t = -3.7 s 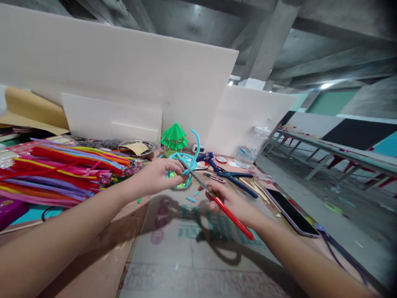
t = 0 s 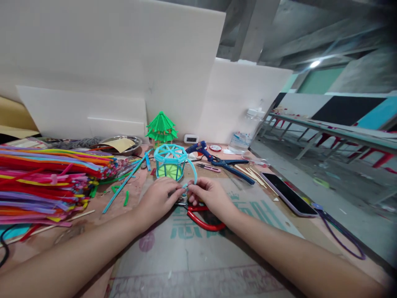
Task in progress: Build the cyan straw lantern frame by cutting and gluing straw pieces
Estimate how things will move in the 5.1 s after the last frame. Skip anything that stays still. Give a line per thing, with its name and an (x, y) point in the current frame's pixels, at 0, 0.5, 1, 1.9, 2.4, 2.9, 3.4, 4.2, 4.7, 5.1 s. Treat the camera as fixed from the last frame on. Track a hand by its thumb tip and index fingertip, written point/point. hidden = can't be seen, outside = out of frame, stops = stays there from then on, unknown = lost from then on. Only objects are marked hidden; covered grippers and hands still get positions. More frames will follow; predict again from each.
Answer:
left hand: (184, 190)/(183, 194) (187, 194)/(185, 194) (186, 191)/(184, 196) (185, 195)/(191, 182) (185, 194)/(188, 185) (184, 195)/(194, 183) (186, 194)/(184, 194) (186, 190)/(185, 196) (187, 193)/(184, 199) (188, 195)/(188, 194)
right hand: (187, 185)/(188, 188) (188, 186)/(188, 191) (185, 188)/(187, 188) (186, 189)/(189, 195) (186, 188)/(190, 196) (186, 191)/(188, 196) (187, 188)/(191, 194) (190, 184)/(190, 189) (190, 185)/(193, 189) (187, 189)/(190, 190)

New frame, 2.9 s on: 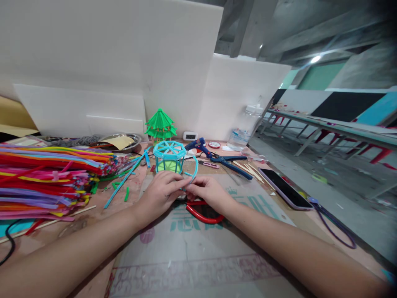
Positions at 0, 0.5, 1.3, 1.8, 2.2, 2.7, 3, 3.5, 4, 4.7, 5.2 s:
red and yellow handled scissors: (190, 203) (190, 203) (190, 203) (190, 203) (190, 203) (190, 203) (190, 203) (189, 200) (186, 198) (205, 180) (203, 185)
long bendy cyan straw: (197, 168) (198, 167) (197, 167) (199, 168) (198, 170) (198, 169) (197, 169) (194, 158) (205, 146) (180, 132) (191, 145)
left hand: (183, 191)/(192, 179) (185, 190)/(183, 190) (185, 186)/(184, 192) (185, 189)/(183, 195) (187, 190)/(187, 190) (187, 187)/(188, 195) (189, 190)/(188, 196) (183, 178)/(183, 183) (190, 166)/(188, 174) (169, 151)/(167, 160) (174, 164)/(173, 168)
right hand: (184, 186)/(187, 191) (185, 183)/(190, 189) (189, 180)/(188, 184) (188, 181)/(191, 184) (186, 184)/(188, 185) (187, 184)/(190, 185) (186, 185)/(189, 187) (199, 208)/(189, 190) (203, 205)/(184, 188) (197, 182)/(192, 172) (193, 191)/(190, 183)

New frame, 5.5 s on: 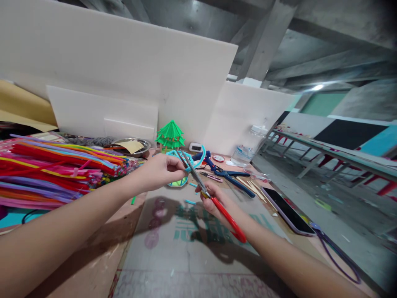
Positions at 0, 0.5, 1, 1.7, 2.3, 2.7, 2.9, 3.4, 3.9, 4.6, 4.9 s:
red and yellow handled scissors: (210, 197) (210, 197) (208, 199) (187, 211) stops
long bendy cyan straw: (203, 158) (200, 160) (193, 160) (184, 173) (190, 171) (189, 171) (189, 171) (187, 171) (199, 173) (216, 176) (208, 182)
left hand: (186, 175)/(185, 178) (186, 176)/(185, 179) (185, 177)/(182, 181) (180, 177)/(175, 181) (192, 180)/(189, 185) (184, 167)/(182, 171) (179, 161)/(177, 165) (191, 178)/(189, 182) (191, 172)/(190, 177) (195, 189)/(192, 191) (188, 188)/(187, 187)
right hand: (203, 200)/(198, 194) (200, 201)/(198, 195) (196, 204)/(197, 197) (192, 218)/(184, 204) (191, 218)/(183, 205) (191, 218)/(183, 205) (191, 218)/(183, 205) (191, 217)/(183, 205) (192, 214)/(184, 204) (210, 182)/(209, 186) (204, 187)/(203, 191)

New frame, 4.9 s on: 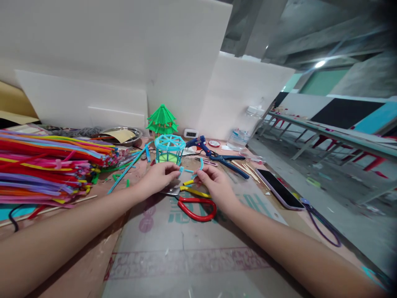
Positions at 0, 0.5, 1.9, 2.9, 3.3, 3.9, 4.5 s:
long bendy cyan straw: (201, 166) (195, 172) (198, 172) (195, 173) (193, 175) (193, 176) (198, 183)
short cyan straw piece: (182, 170) hidden (189, 179) (190, 185) (190, 185) (191, 184) (193, 189)
left hand: (181, 173)/(180, 173) (182, 173)/(184, 164) (189, 181)/(195, 179) (191, 189)/(191, 190) (191, 189)/(191, 190) (192, 186)/(189, 195) (193, 194)/(189, 202)
right hand: (196, 171)/(196, 176) (191, 177)/(192, 179) (193, 174)/(195, 178) (192, 176)/(191, 181) (190, 178)/(190, 184) (195, 173)/(191, 175) (202, 177)/(195, 175)

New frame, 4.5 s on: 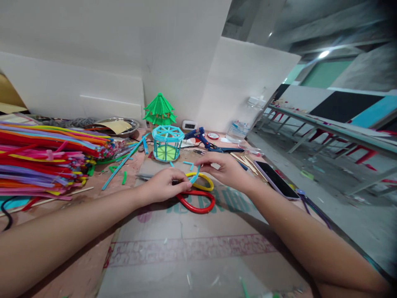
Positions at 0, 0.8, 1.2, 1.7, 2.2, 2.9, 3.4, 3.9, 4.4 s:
red and yellow handled scissors: (182, 190) (182, 190) (182, 190) (182, 190) (182, 190) (182, 190) (182, 190) (181, 188) (208, 159)
long bendy cyan straw: (197, 174) (193, 168) (195, 166) (193, 167) (195, 166) (197, 164) (193, 159) (192, 140) (176, 116)
short cyan straw piece: (192, 180) (189, 175) (189, 173) (189, 172) hidden hidden hidden (185, 149) (175, 128)
left hand: (192, 185)/(188, 193) (190, 178)/(185, 186) (189, 176)/(188, 182) (189, 176)/(187, 183) (189, 177)/(187, 185) (191, 175)/(191, 181) (189, 169)/(187, 175) (188, 154)/(185, 160) (175, 132)/(175, 142)
right hand: (201, 168)/(194, 166) (190, 168)/(195, 174) (195, 163)/(196, 169) (198, 159)/(195, 163) (189, 173)/(189, 174) (189, 170)/(192, 173) (190, 180)/(186, 174) (199, 198)/(177, 180) (198, 163)/(199, 150)

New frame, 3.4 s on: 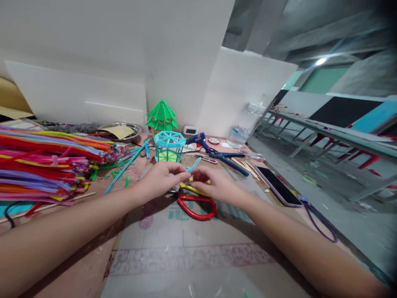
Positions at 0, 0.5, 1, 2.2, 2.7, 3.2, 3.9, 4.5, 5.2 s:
red and yellow handled scissors: (183, 195) (182, 193) (210, 165) (203, 176) (200, 178) (179, 198) stops
long bendy cyan straw: (195, 165) (194, 147) (179, 124) hidden hidden hidden hidden hidden hidden
short cyan straw piece: hidden (187, 156) (178, 135) (179, 151) (177, 154) (173, 142) (180, 164) stops
short cyan straw piece: hidden hidden (187, 167) (187, 167) (187, 167) (187, 167) (187, 167) (188, 165) (197, 159)
left hand: (190, 174)/(188, 180) (190, 160)/(187, 166) (177, 139)/(177, 148) (177, 158)/(181, 161) (176, 159)/(178, 163) (175, 147)/(174, 153) (185, 167)/(182, 172) (185, 169)/(183, 173) (183, 172)/(182, 175)
right hand: (191, 185)/(188, 179) (200, 204)/(179, 186) (199, 169)/(200, 156) (193, 183)/(191, 172) (191, 183)/(190, 174) (185, 206)/(178, 185) (193, 172)/(191, 171) (194, 171)/(189, 167) (197, 164)/(197, 162)

